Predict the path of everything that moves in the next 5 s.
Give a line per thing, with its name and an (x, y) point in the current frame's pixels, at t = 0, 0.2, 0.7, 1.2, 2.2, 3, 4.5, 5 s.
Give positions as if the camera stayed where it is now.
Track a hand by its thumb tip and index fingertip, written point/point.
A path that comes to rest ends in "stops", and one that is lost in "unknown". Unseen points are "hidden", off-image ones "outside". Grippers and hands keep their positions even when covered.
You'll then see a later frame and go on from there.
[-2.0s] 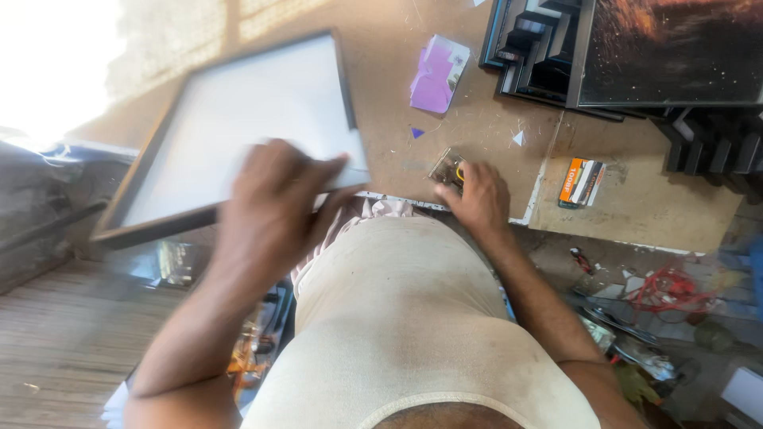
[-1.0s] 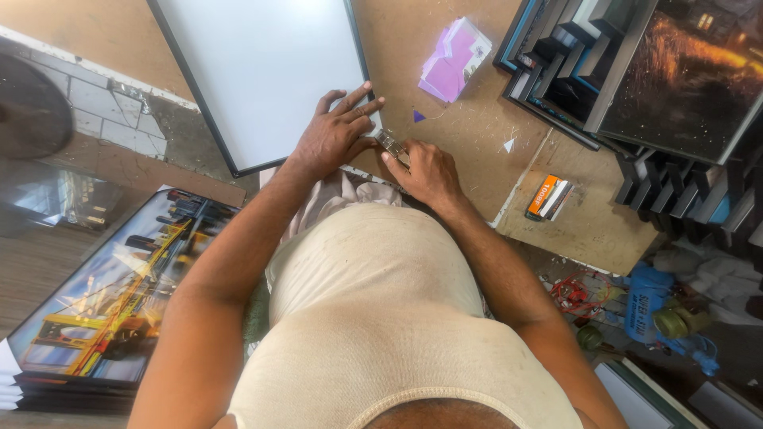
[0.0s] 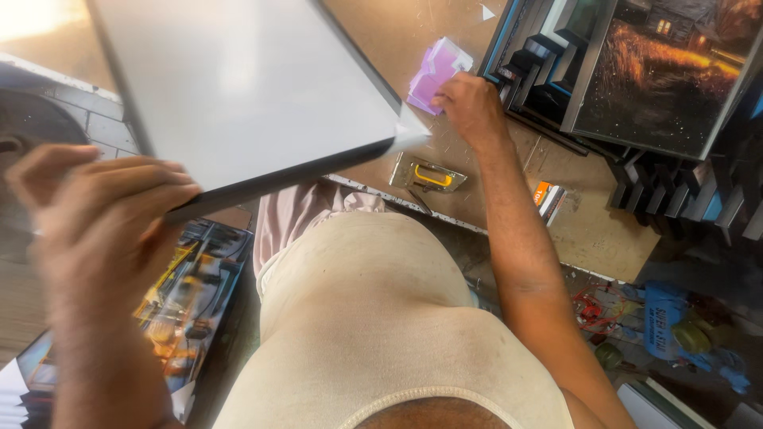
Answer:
black-framed picture of white horses on blue: (244, 83) (277, 170) (177, 105) (207, 117) (302, 116) (248, 91) (307, 153) (259, 85)
metal staple gun with yellow trim: (429, 176) (429, 176) (429, 176) (429, 176) (429, 176) (408, 166) (458, 172) (458, 172)
white and purple paper corner protector: (409, 127) (434, 161) hidden hidden (485, 100) hidden hidden hidden
white and purple paper corner protector: (434, 86) (440, 95) (472, 137) (426, 157) (373, 124) (377, 142) (456, 106) hidden
white and purple paper corner protector: hidden hidden hidden hidden hidden hidden (454, 92) (480, 137)
left hand: (183, 200)/(184, 193) (200, 241)/(190, 222) (379, 190)/(364, 83) (375, 160)/(346, 140) (347, 149)/(348, 104) (377, 163)/(366, 152) (264, 196)/(229, 173) (402, 181)/(397, 64)
right hand: (433, 99)/(440, 95) (451, 91)/(454, 88) (505, 157)/(553, 128) (443, 168)/(479, 143) (464, 125)/(464, 125) (398, 173)/(415, 176) (471, 90)/(474, 93) (496, 163)/(540, 122)

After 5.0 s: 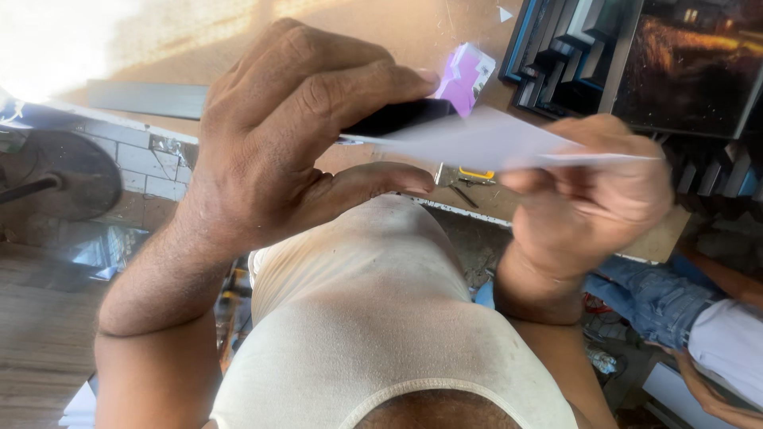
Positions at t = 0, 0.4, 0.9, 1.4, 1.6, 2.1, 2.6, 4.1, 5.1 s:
black-framed picture of white horses on blue: (274, 113) (288, 114) (295, 121) (299, 109) (265, 82) (272, 64) (271, 70) (293, 156) (270, 95)
metal staple gun with yellow trim: (469, 175) (469, 175) (469, 175) (469, 175) (469, 175) (445, 178) (402, 163) (467, 179) (467, 179)
white and purple paper corner protector: hidden hidden hidden hidden hidden outside hidden (91, 88) (74, 62)
white and purple paper corner protector: hidden hidden hidden hidden (472, 61) hidden hidden (303, 93) hidden
white and purple paper corner protector: (489, 143) (462, 163) (445, 187) (398, 169) (329, 78) (374, 144) (378, 147) (470, 163) hidden
white and purple paper corner protector: hidden hidden hidden hidden hidden hidden hidden (464, 96) (468, 139)
left hand: (415, 193)/(406, 85) (407, 185)/(379, 79) (424, 212)/(406, 167) (396, 179)/(399, 133) (318, 104)/(303, 55) (372, 159)/(368, 153) (379, 165)/(366, 157) (211, 191)/(218, 197) (425, 141)/(412, 133)
right hand: (506, 168)/(548, 126) (463, 169)/(496, 147) (451, 212)/(466, 170) (433, 143)/(418, 146) (493, 133)/(504, 130) (438, 196)/(446, 179) (392, 174)/(409, 175) (481, 95)/(480, 93) (486, 156)/(523, 133)

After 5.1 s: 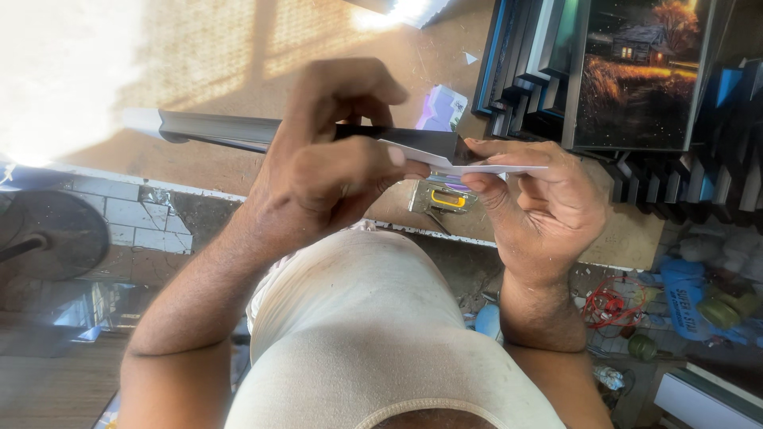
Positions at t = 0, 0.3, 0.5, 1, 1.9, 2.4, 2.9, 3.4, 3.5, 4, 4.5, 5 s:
black-framed picture of white horses on blue: (292, 137) (286, 137) (309, 142) (358, 120) (266, 124) (266, 125) (260, 108) (294, 176) (297, 165) outside outside outside
metal staple gun with yellow trim: (444, 199) (444, 199) (444, 199) (444, 199) (404, 188) (397, 190) (436, 196) stops
white and purple paper corner protector: (143, 120) (148, 119) (180, 102) (195, 170) (204, 210) (202, 211) (183, 192) (157, 40) outside outside hidden hidden
white and purple paper corner protector: hidden hidden hidden hidden (154, 71) (147, 70) (136, 50) (130, 19) (128, 10) outside outside outside
white and purple paper corner protector: hidden hidden hidden hidden (356, 55) (351, 49) (336, 31) (374, 47) (384, 51) (448, 77) outside outside
white and purple paper corner protector: (455, 163) (437, 159) (445, 190) (415, 132) (381, 169) (380, 168) (359, 157) (370, 179) (369, 155) outside outside hidden
left hand: (422, 167)/(411, 160) (423, 180)/(417, 156) (414, 212)/(404, 185) (388, 148)/(398, 115) (383, 187)/(375, 178) (382, 187)/(373, 180) (326, 178)/(321, 169) (309, 172)/(299, 145) (313, 166)/(299, 127) outside outside outside
right hand: (472, 177)/(499, 157) (464, 191)/(489, 162) (463, 181)/(449, 171) (468, 141)/(471, 144) (400, 196)/(415, 200) (386, 192)/(402, 196) (414, 207)/(434, 197) (379, 196)/(400, 154) (376, 195)/(392, 162) outside outside outside

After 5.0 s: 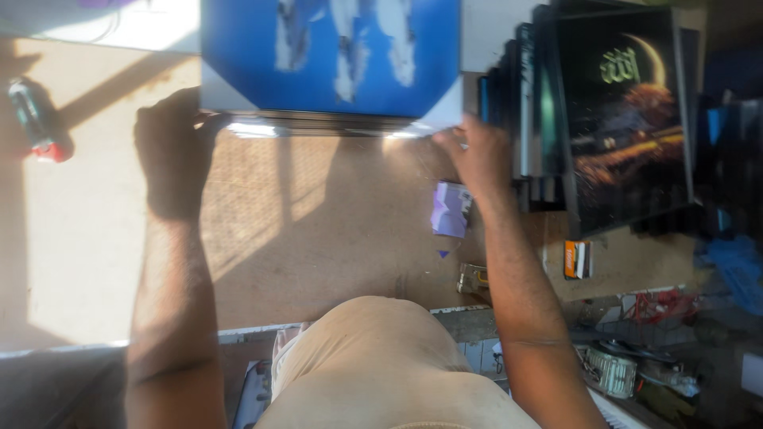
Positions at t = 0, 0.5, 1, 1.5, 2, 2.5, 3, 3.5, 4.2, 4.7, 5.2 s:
black-framed picture of white horses on blue: (331, 48) (302, 100) (302, 100) (302, 100) hidden hidden hidden hidden hidden hidden hidden
black-framed picture of a cabin and crescent moon: (622, 119) (570, 132) (538, 194) (476, 270) (375, 379) (336, 367) (321, 341) (329, 345) (317, 371) (286, 340) (300, 286)
metal staple gun with yellow trim: (476, 280) (476, 280) (476, 280) (476, 280) (476, 280) (476, 280) (476, 280) hidden hidden (470, 319) (467, 325)
white and purple paper corner protector: (219, 95) (167, 113) (167, 113) hidden hidden hidden hidden hidden hidden hidden hidden
white and purple paper corner protector: (446, 110) (414, 139) (414, 139) hidden hidden hidden hidden hidden hidden hidden hidden
white and purple paper corner protector: hidden hidden hidden hidden (460, 260) (468, 272) (487, 419) outside outside (421, 393) (412, 311)
left hand: (228, 113)/(211, 97) (313, 267)/(281, 237) (418, 321)/(401, 287) (400, 347)/(379, 298) outside outside outside outside outside outside/(399, 413) (418, 327)/(410, 319)
right hand: (437, 131)/(455, 120) (585, 249)/(574, 240) (579, 325)/(559, 306) (580, 376)/(592, 347) (455, 283)/(465, 259) (486, 273)/(483, 273) (513, 428)/(528, 404) outside/(515, 425) outside (465, 334)/(475, 313) (463, 329)/(476, 319)

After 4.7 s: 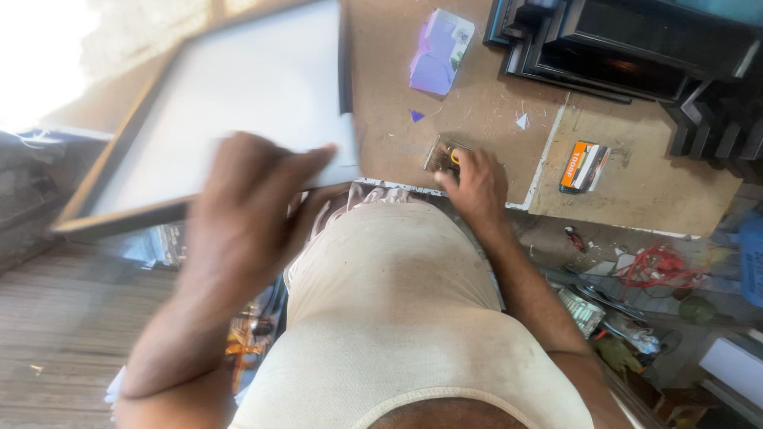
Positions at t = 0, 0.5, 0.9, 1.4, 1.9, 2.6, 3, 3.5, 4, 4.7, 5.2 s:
black-framed picture of a cabin and crescent moon: (221, 119) (265, 106) (269, 114) (270, 112) (254, 103) (162, 149) (177, 143) (186, 149) (239, 140) (251, 100) (260, 104)
metal staple gun with yellow trim: (447, 158) (438, 166) (390, 155) (407, 162) (433, 173) (433, 173) (433, 173) (433, 173) (436, 166) (439, 161) (405, 148)
white and purple paper corner protector: (342, 153) (382, 135) (380, 134) (380, 138) (388, 129) hidden hidden hidden hidden hidden hidden
white and purple paper corner protector: hidden hidden hidden hidden (442, 76) (532, 51) (382, 139) (361, 148) (391, 174) (384, 126) (387, 125)
left hand: (321, 200)/(308, 168) (384, 155)/(378, 144) (387, 156)/(372, 148) (362, 175)/(352, 153) (237, 217)/(227, 210) (337, 165)/(309, 96) (344, 163)/(304, 90) (348, 187)/(312, 151) (373, 198)/(375, 140) (384, 143)/(384, 128) (393, 146)/(375, 139)
right hand: (436, 173)/(455, 150) (437, 174)/(455, 170) (399, 163)/(417, 162) (408, 169)/(437, 166) (437, 99)/(449, 77) (552, 135)/(567, 86) (425, 152)/(461, 122) (407, 187)/(440, 134) (388, 116)/(378, 142) (445, 180)/(455, 166) (402, 158)/(421, 159)

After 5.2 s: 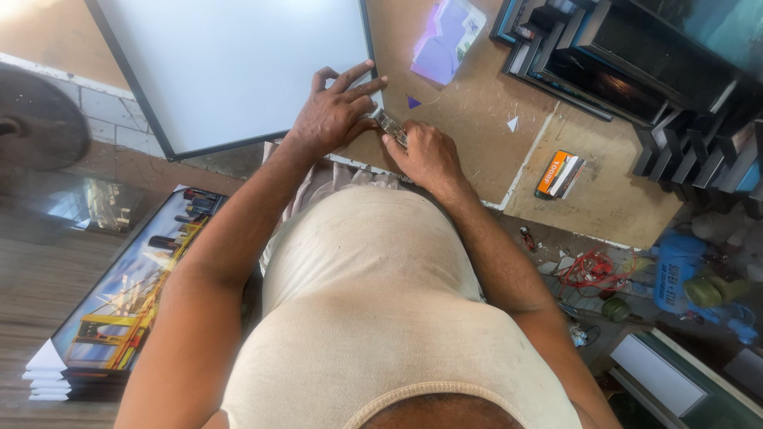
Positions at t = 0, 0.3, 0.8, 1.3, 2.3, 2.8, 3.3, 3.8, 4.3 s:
black-framed picture of a cabin and crescent moon: (236, 57) (236, 53) (220, 23) (233, 37) (251, 16) (268, 36) (284, 62) (269, 52) (264, 10)
metal staple gun with yellow trim: (395, 129) (393, 127) (449, 138) (490, 147) (490, 147) (490, 147) (490, 147) (490, 147) (460, 147)
white and purple paper corner protector: (376, 102) (376, 100) (355, 104) (433, 11) hidden hidden hidden hidden outside
white and purple paper corner protector: hidden hidden hidden (423, 18) (481, 84) (440, 118) (423, 125) (384, 116) (368, 110)
left hand: (380, 125)/(360, 115) (379, 126)/(361, 115) (196, 148)/(188, 144) (209, 153)/(210, 141) (440, 148)/(446, 9) (418, 128)/(391, 91) (389, 140)/(379, 108) (355, 115)/(392, 66) (362, 136)/(362, 116)
right hand: (387, 139)/(405, 142) (382, 133)/(402, 139) (406, 135)/(430, 133) (417, 47)/(418, 43) (495, 134)/(535, 110) (454, 143)/(487, 120) (426, 167)/(456, 112) (407, 70)/(391, 97) (439, 168)/(460, 145)

